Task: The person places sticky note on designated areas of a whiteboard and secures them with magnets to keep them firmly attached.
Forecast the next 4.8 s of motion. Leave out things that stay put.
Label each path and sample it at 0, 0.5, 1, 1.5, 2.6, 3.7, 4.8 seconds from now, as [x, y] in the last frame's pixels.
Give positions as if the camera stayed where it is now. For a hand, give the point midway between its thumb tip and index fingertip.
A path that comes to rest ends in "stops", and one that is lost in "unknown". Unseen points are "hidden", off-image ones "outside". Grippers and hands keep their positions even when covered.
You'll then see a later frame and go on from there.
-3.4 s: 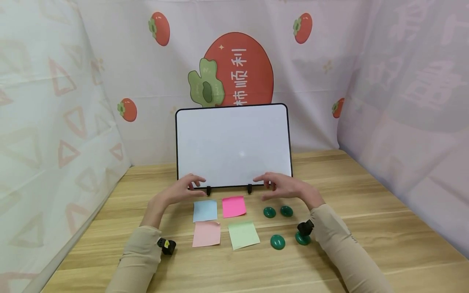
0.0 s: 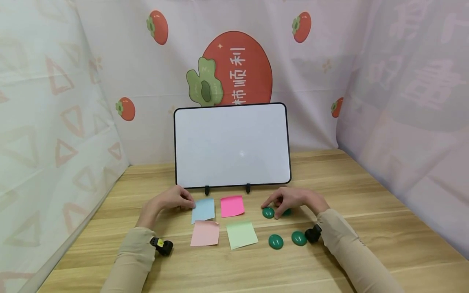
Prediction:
light blue sticky note: [204, 210] [205, 209] [205, 209] [205, 208] [205, 190] [202, 173] [202, 155]
left hand: [192, 207] [193, 208] [192, 208] [193, 207] [193, 187] [191, 168] [190, 150]

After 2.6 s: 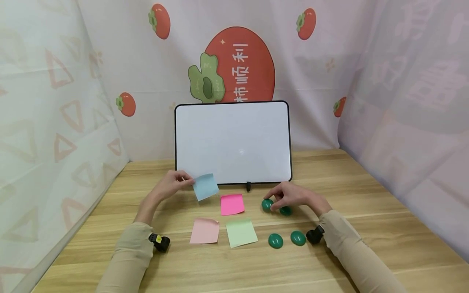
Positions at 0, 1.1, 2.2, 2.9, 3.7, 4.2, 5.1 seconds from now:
light blue sticky note: [205, 187] [203, 170] [202, 152] stops
round green magnet: [267, 205] [268, 204] [267, 204] [263, 197] [234, 171] [219, 156] [205, 147]
left hand: [193, 184] [191, 165] [191, 147] stops
right hand: [268, 206] [268, 205] [268, 205] [265, 199] [233, 173] [219, 158] [203, 149]

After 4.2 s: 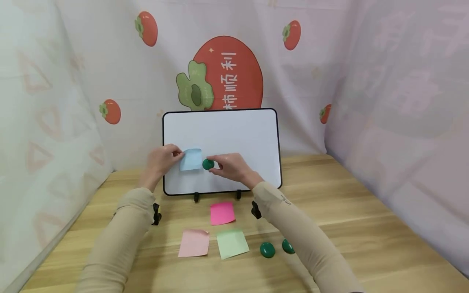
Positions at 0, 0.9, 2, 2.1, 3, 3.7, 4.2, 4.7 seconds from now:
round green magnet: [208, 164] [194, 155] stops
left hand: [181, 154] [181, 154] [182, 154] [182, 154] [179, 154] [181, 162] [181, 174] [182, 184]
right hand: [209, 166] [192, 157] [190, 152] [190, 152] [193, 155] [202, 169] [215, 179] [220, 188]

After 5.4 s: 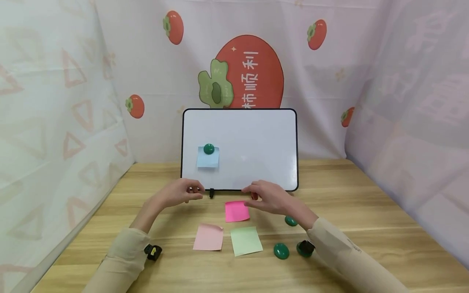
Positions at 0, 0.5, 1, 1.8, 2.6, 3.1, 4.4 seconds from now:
left hand: [202, 197] [204, 210] [203, 218] [199, 229] [199, 227] stops
right hand: [244, 201] [250, 209] [252, 214] [259, 220] [272, 239] [274, 245] [278, 253]

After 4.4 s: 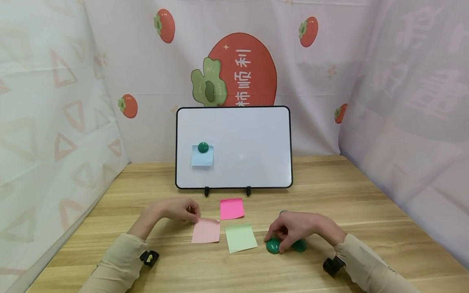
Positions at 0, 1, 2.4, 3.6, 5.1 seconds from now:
pale pink sticky note: [207, 230] [203, 231] [213, 215] [227, 180] [230, 159]
left hand: [196, 223] [196, 221] [201, 205] [214, 173] [219, 150]

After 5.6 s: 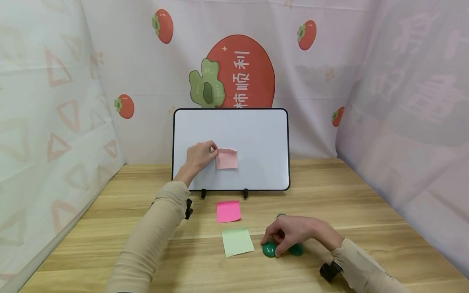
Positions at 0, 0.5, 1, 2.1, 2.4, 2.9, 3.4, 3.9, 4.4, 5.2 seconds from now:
round green magnet: [270, 249] [269, 249] [267, 247] [244, 207] [239, 191] [232, 171] [228, 157] [227, 151] stops
right hand: [269, 251] [268, 252] [267, 250] [244, 210] [239, 195] [232, 174] [227, 158] [226, 150] stops

